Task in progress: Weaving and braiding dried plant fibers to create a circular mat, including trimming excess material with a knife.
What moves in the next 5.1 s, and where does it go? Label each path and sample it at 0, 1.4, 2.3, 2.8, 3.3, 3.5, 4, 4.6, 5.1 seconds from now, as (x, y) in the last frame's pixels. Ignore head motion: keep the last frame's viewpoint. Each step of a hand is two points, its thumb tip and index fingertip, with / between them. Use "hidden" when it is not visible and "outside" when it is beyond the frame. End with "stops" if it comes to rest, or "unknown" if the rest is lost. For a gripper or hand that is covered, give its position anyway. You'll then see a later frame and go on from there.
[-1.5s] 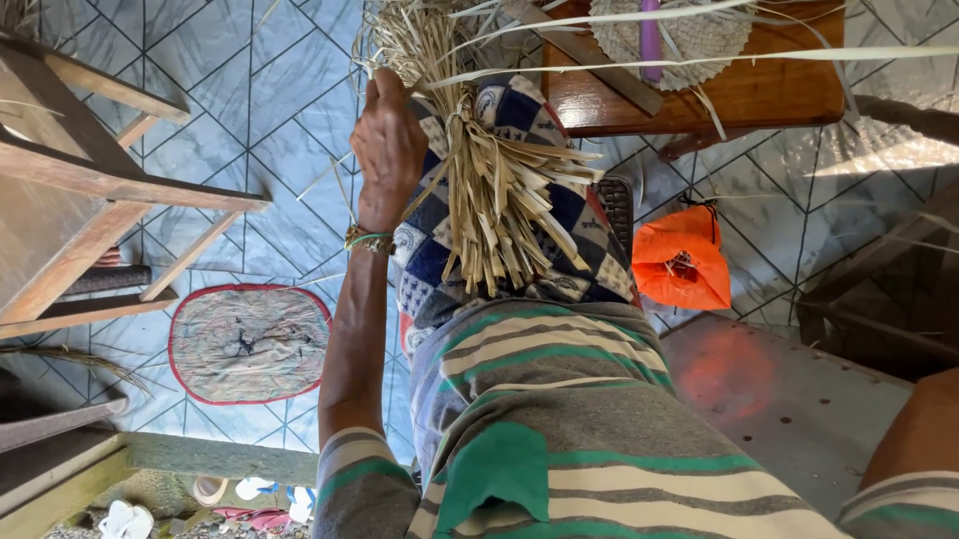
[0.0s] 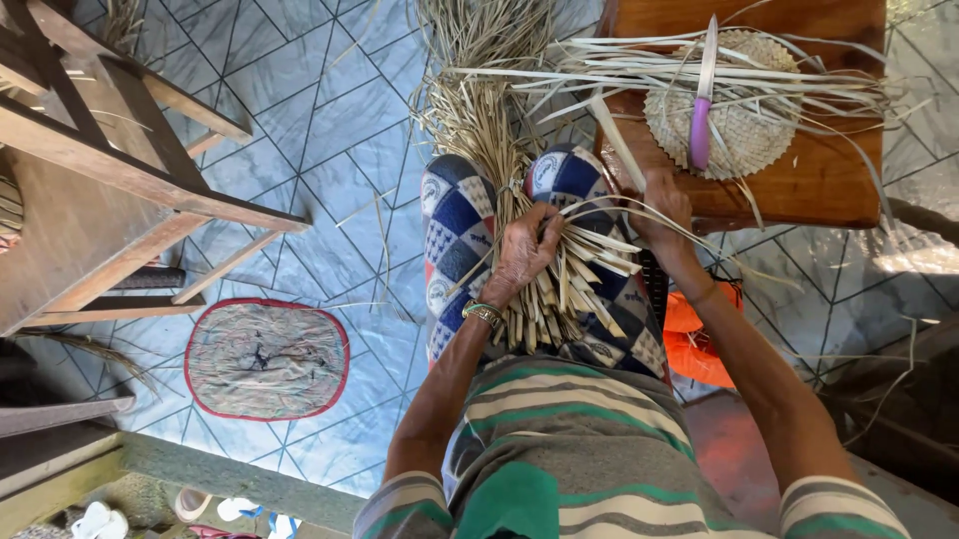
flat bamboo stick: (626, 154) (680, 260) (801, 211) (717, 232) (732, 181) (751, 171) (735, 189) (725, 216) (732, 191)
long dried leaf strip: (629, 205) (625, 305) (620, 241) (650, 266) (649, 276) (623, 295) (627, 173) (655, 243) (621, 271)
left hand: (556, 213)/(561, 217) (622, 313)/(613, 319) (376, 306)/(329, 301) (654, 276)/(645, 273) (646, 300)/(629, 332) (566, 351)/(572, 383) (634, 256)/(642, 222) (647, 255)/(647, 270) (541, 384)/(560, 350)
right hand: (636, 192)/(646, 189) (636, 259)/(660, 302) (728, 209)/(720, 219) (665, 221)/(661, 262) (674, 171)/(658, 205) (703, 166)/(685, 196) (689, 185)/(673, 216) (663, 192)/(670, 240) (703, 165)/(693, 195)

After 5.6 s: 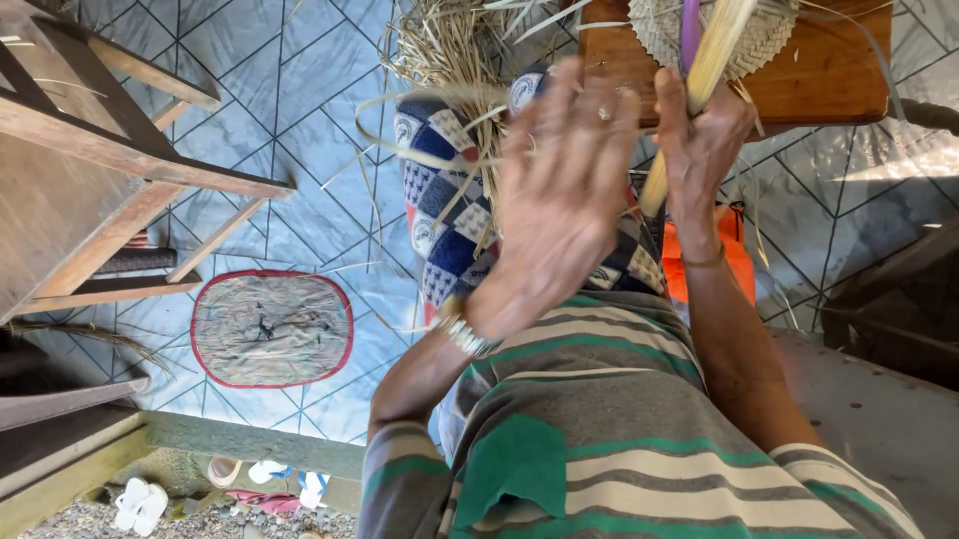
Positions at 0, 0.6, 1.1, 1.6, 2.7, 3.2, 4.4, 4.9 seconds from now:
flat bamboo stick: (704, 75) (711, 69) (731, 75) (673, 79) (712, 68) (813, 107) (759, 83) (877, 96)
long dried leaf strip: (435, 156) (625, 192) (546, 89) (625, 132) (608, 84) (476, 119) (555, 110) (580, 149)
left hand: (575, 144)/(581, 89) (593, 220)/(598, 242) (458, 169)/(473, 171) (613, 155)/(607, 170) (536, 182)/(553, 209) (328, 198)/(341, 205) (424, 147)/(466, 215) (80, 214)/(135, 257)
right hand: (668, 73)/(672, 123) (679, 61)/(668, 90) (701, 66)/(706, 112) (632, 79)/(659, 141) (681, 63)/(675, 87) (778, 97)/(777, 115) (713, 75)/(704, 89) (891, 41)/(883, 52)

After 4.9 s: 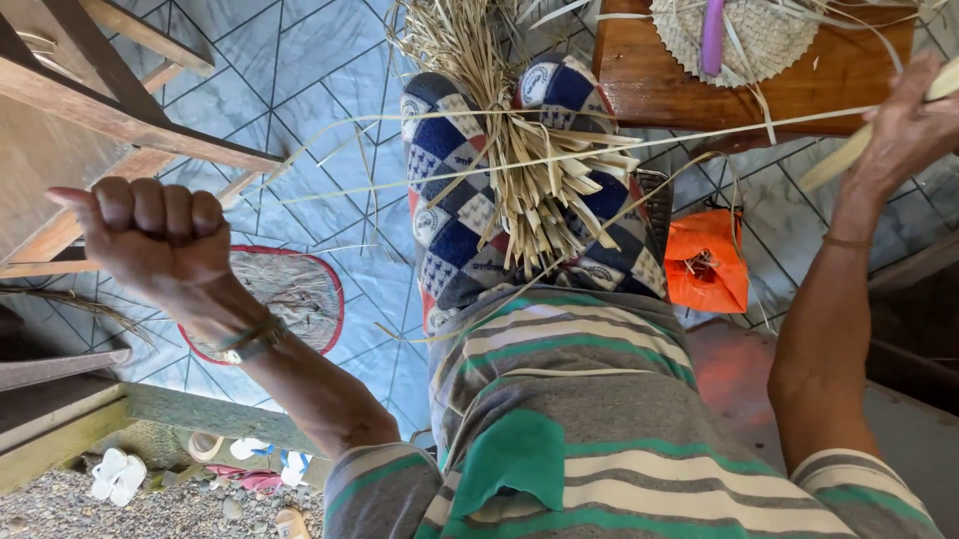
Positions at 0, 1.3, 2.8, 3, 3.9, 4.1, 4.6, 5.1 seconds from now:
flat bamboo stick: (899, 117) (778, 76) (763, 75) (786, 73) (737, 59) (626, 144) (660, 94) outside
long dried leaf strip: (599, 151) (658, 132) (665, 133) (642, 171) (618, 187) (472, 214) (603, 191) (704, 171)
left hand: (67, 186)/(125, 235) (549, 134)/(550, 138) (537, 235)/(550, 250) (496, 212)/(511, 229) (578, 208)/(578, 221) (592, 203)/(588, 212) (612, 189)/(616, 213) (631, 226)/(641, 247)
right hand: (921, 61)/(910, 72) (744, 64)/(742, 82) (735, 68)/(741, 113) (767, 60)/(771, 105) (662, 105)/(694, 141) (592, 164)/(625, 199) (618, 120)/(637, 175) (658, 21)/(672, 60)

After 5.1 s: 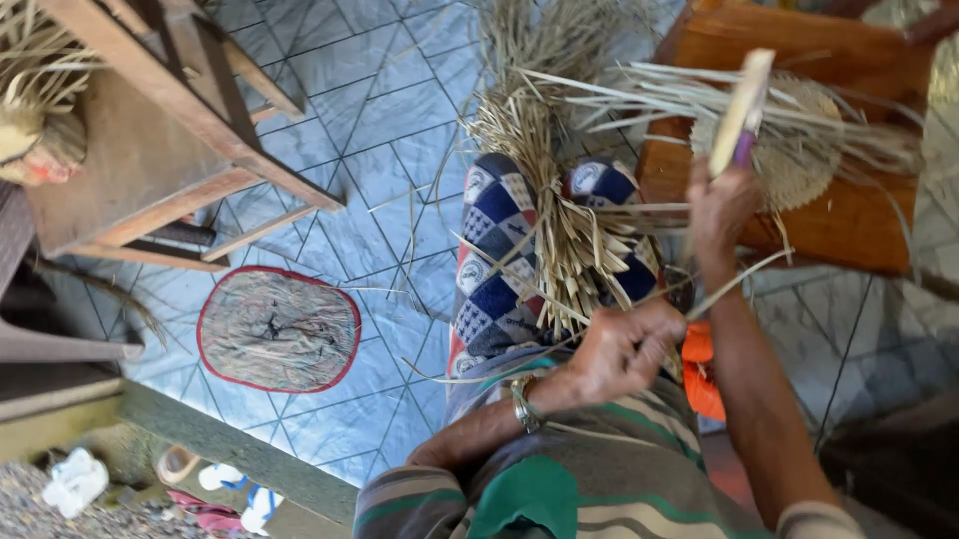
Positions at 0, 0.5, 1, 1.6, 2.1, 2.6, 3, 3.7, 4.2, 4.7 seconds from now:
flat bamboo stick: (731, 135) (858, 191) (767, 241) (746, 250) (719, 244) (711, 249) (723, 241) (714, 249) stops
long dried leaf strip: (734, 280) (701, 232) (675, 232) (663, 265) (651, 272) (649, 269) (651, 279) (649, 292) stops
left hand: (671, 309)/(677, 329) (653, 281)/(659, 294) (680, 261)/(691, 251) (657, 269)/(662, 272) (644, 264)/(651, 278) (640, 270)/(646, 280) (646, 273)/(646, 281) (648, 279)/(643, 288) (652, 279)/(638, 288) (650, 282)/(647, 290)
right hand: (704, 159)/(712, 190) (753, 200)/(736, 204) (694, 247)/(688, 246) (681, 267)/(673, 264) (659, 277)/(656, 269) (663, 267)/(656, 263) (658, 278)/(654, 280) (658, 289)/(651, 292) stops

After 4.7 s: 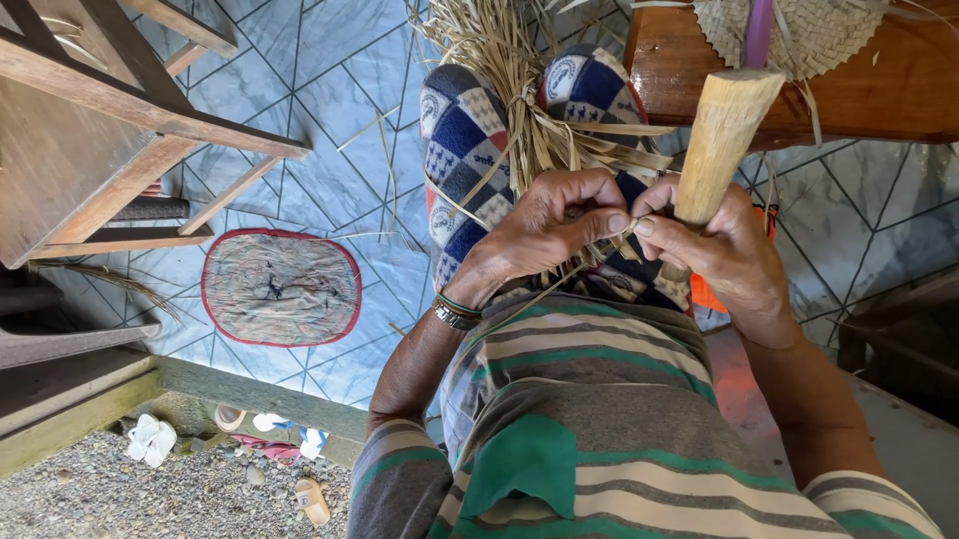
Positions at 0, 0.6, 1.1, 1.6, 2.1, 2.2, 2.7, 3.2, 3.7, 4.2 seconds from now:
flat bamboo stick: (713, 165) (716, 158) (704, 159) (702, 162) (722, 154) (726, 150) (730, 138) (718, 13) outside outside
purple-handled knife: (758, 21) (758, 21) (758, 21) (758, 21) (758, 21) (758, 21) (758, 21) (758, 21) outside outside
long dried leaf strip: (632, 225) (637, 225) (633, 228) (633, 231) (640, 227) (640, 226) (642, 213) (620, 185) (634, 160) (630, 162)
left hand: (627, 217)/(625, 227) (631, 215)/(623, 229) (628, 217)/(619, 230) (632, 220)/(620, 233) (636, 216)/(626, 229) (639, 217)/(626, 229) (636, 210)/(638, 209) (607, 189)/(624, 160) (620, 158)/(635, 153) (622, 167)/(631, 164)
right hand: (638, 226)/(635, 223) (644, 219)/(640, 228) (640, 222)/(637, 235) (642, 224)/(639, 239) (645, 222)/(641, 232) (647, 221)/(642, 230) (644, 215)/(638, 195) (703, 85)/(711, 68) outside (801, 8)/outside

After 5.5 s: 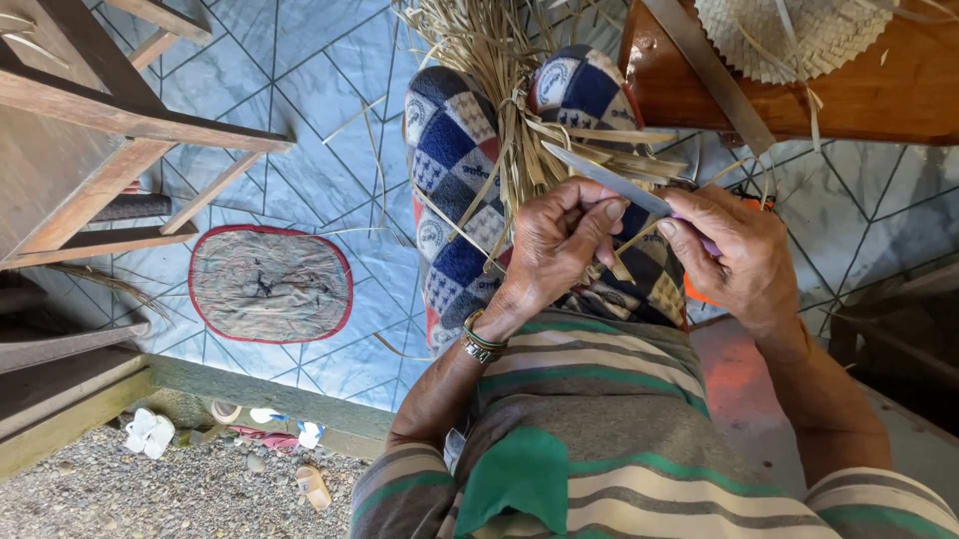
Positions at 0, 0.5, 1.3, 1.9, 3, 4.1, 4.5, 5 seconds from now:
purple-handled knife: (644, 199) (660, 196) (666, 202) (767, 45) (780, 51) stops
long dried leaf strip: (629, 232) (636, 227) (640, 228) (657, 222) (667, 228) (657, 239) (657, 240) (813, 149)
left hand: (616, 206)/(622, 209) (628, 207)/(630, 208) (628, 206)/(633, 208) (638, 214)/(635, 203) (668, 237)/(636, 235) (592, 262)/(601, 266) (556, 261)/(561, 271) (411, 193)/(422, 205)
right hand: (666, 223)/(661, 192) (674, 228)/(664, 191) (673, 247)/(663, 216) (771, 50)/(778, 34) (667, 216)/(659, 231) (727, 211)/(722, 214) (787, 204)/(781, 202) (887, 191)/(883, 198)

